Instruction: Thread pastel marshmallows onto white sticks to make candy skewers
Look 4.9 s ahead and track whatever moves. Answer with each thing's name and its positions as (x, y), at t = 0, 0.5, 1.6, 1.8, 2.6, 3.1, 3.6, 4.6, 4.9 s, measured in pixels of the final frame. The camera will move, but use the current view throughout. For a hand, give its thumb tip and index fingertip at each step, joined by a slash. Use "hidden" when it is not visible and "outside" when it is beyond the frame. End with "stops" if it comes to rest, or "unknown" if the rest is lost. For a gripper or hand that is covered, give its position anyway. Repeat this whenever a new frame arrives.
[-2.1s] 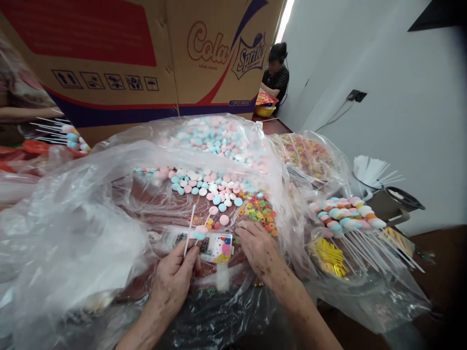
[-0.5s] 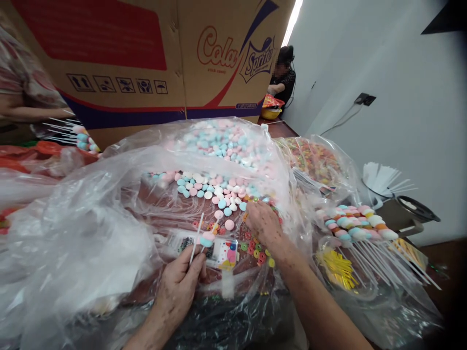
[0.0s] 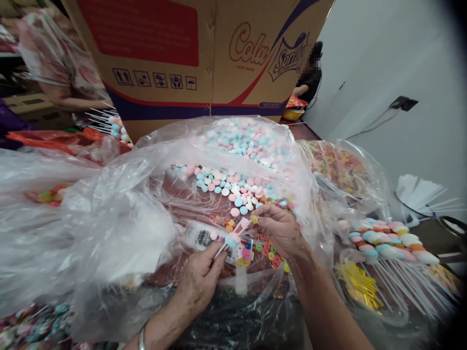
white stick with pastel marshmallows: (232, 240) (232, 241) (233, 241) (233, 242) (223, 236) stops
white stick with pastel marshmallows: (228, 241) (228, 240) (228, 237) (228, 237) (213, 229) (214, 228) stops
yellow gummy ring: (255, 220) (250, 221) (253, 224) (249, 229) (230, 227) stops
left hand: (225, 253)/(230, 259) (225, 252)/(228, 264) (225, 253)/(224, 270) (225, 254)/(226, 268) (219, 248)/(221, 257) stops
right hand: (255, 220)/(257, 217) (250, 222)/(248, 220) (256, 226)/(254, 221) (252, 230)/(250, 225) (265, 210)/(258, 207) (261, 213)/(257, 209) (257, 216)/(252, 216) (256, 217)/(251, 220) (256, 218)/(248, 218)

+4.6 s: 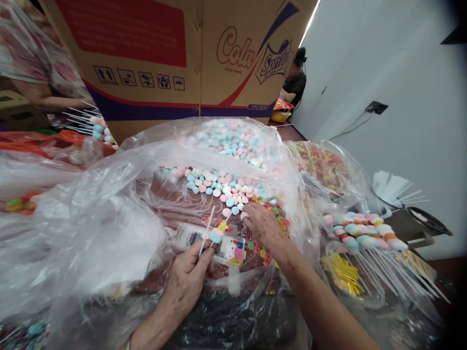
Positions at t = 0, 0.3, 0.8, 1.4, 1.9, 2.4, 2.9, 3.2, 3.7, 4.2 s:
white stick with pastel marshmallows: (207, 230) (209, 231) (215, 238) (215, 239) (213, 234) (208, 232) (209, 232) (210, 231) (219, 238) (219, 241)
yellow gummy ring: (223, 227) (224, 227) (229, 229) (227, 230) (220, 234) (220, 232) (220, 232) (220, 232) (226, 236) (228, 237)
blue and pink marshmallow pair: hidden hidden (240, 212) (233, 216) (222, 228) (224, 225) (225, 225) (225, 225) (231, 230) (232, 231)
right hand: (248, 217)/(243, 219) (248, 217)/(240, 218) (243, 212)/(240, 207) (237, 219)/(230, 209) (229, 233)/(215, 222) (259, 216)/(255, 219) (256, 218)/(251, 223) (254, 218)/(251, 225) (244, 215)/(245, 215) (242, 217)/(242, 213)

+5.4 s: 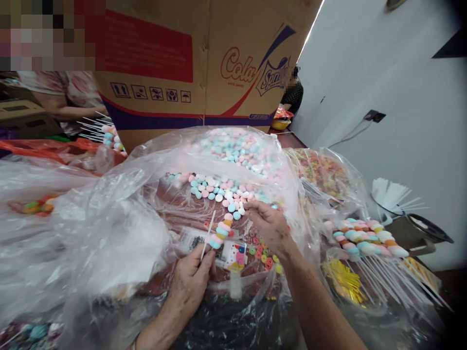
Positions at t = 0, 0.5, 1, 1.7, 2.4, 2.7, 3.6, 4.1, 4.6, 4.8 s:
white stick with pastel marshmallows: (218, 238) (217, 238) (217, 237) (221, 238) (222, 240) (221, 239) (218, 239) (233, 235) (361, 225) hidden
yellow gummy ring: (220, 235) (218, 235) (219, 234) (223, 236) (224, 237) (223, 237) (219, 239) (234, 237) hidden hidden
blue and pink marshmallow pair: (223, 229) (221, 228) (221, 228) (226, 230) (228, 231) (226, 231) (222, 233) (235, 230) hidden hidden
blue and white marshmallow pair: hidden hidden (237, 216) (242, 212) (237, 215) (232, 218) (228, 221) (242, 220) hidden hidden
right hand: (247, 214)/(240, 209) (245, 214)/(241, 215) (240, 217)/(237, 218) (241, 214)/(243, 212) (239, 215)/(239, 210) (236, 219)/(232, 213) (230, 228)/(224, 221) (238, 230)/(238, 210) (378, 226)/(364, 215) (355, 210)/(346, 200)

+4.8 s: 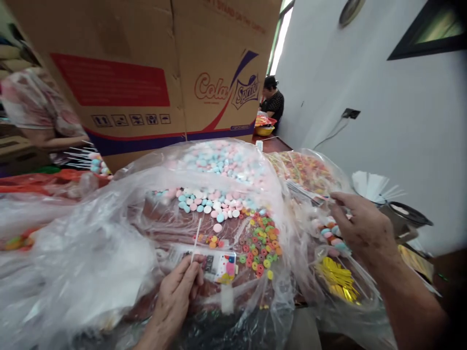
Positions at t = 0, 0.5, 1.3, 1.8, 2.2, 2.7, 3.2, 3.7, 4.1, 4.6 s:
white stick with pastel marshmallows: (196, 240) (198, 239) (205, 241) (204, 241) (215, 244) (216, 245) (215, 246) (212, 249) (207, 251) (208, 251)
blue and pink marshmallow pair: hidden hidden hidden hidden (227, 219) (224, 221) (223, 224) (216, 233) (206, 249) (209, 249)
left hand: (200, 261)/(204, 266) (197, 260)/(202, 256) (200, 262)/(208, 267) (200, 263)/(208, 266) (203, 266)/(212, 267) (205, 266)/(214, 269) (204, 266)/(213, 266) (203, 266)/(211, 267) (204, 264)/(206, 277) (205, 265)/(208, 273)
right hand: (332, 206)/(324, 197) (226, 227)/(213, 224) (227, 214)/(223, 213) (228, 225)/(224, 230) (226, 220)/(226, 219) (224, 218)/(224, 213) (224, 223)/(221, 217) (221, 233)/(212, 228) (215, 245)/(207, 233) (247, 231)/(238, 232)

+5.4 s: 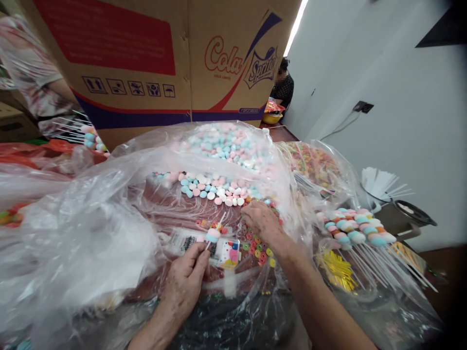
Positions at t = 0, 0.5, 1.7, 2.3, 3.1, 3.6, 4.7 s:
green gummy ring: hidden hidden (230, 220) (218, 228) stops
white marshmallow pair: hidden hidden hidden hidden (239, 208) (239, 212) (234, 224)
right hand: (246, 215)/(244, 220) (249, 220)/(248, 228) (233, 225)/(227, 219) (240, 205)/(232, 202) (244, 210)/(242, 208) (243, 214)/(239, 218) (240, 226)/(234, 227)

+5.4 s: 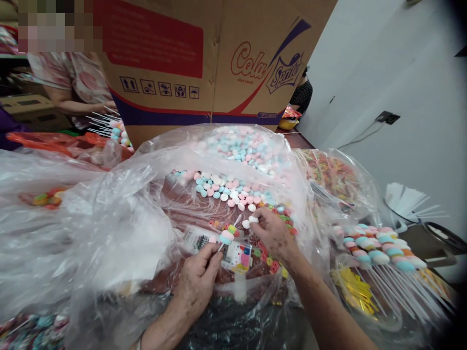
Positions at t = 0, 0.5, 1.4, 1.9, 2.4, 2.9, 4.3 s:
white marshmallow pair: (250, 222) (247, 223) (252, 217) (251, 217) (245, 221) (237, 229) (234, 228)
right hand: (254, 223)/(253, 223) (250, 225)/(248, 226) (254, 216)/(255, 213) (252, 217)/(253, 213) (248, 222)/(244, 215) (241, 232)/(234, 224) (264, 219)/(260, 217)

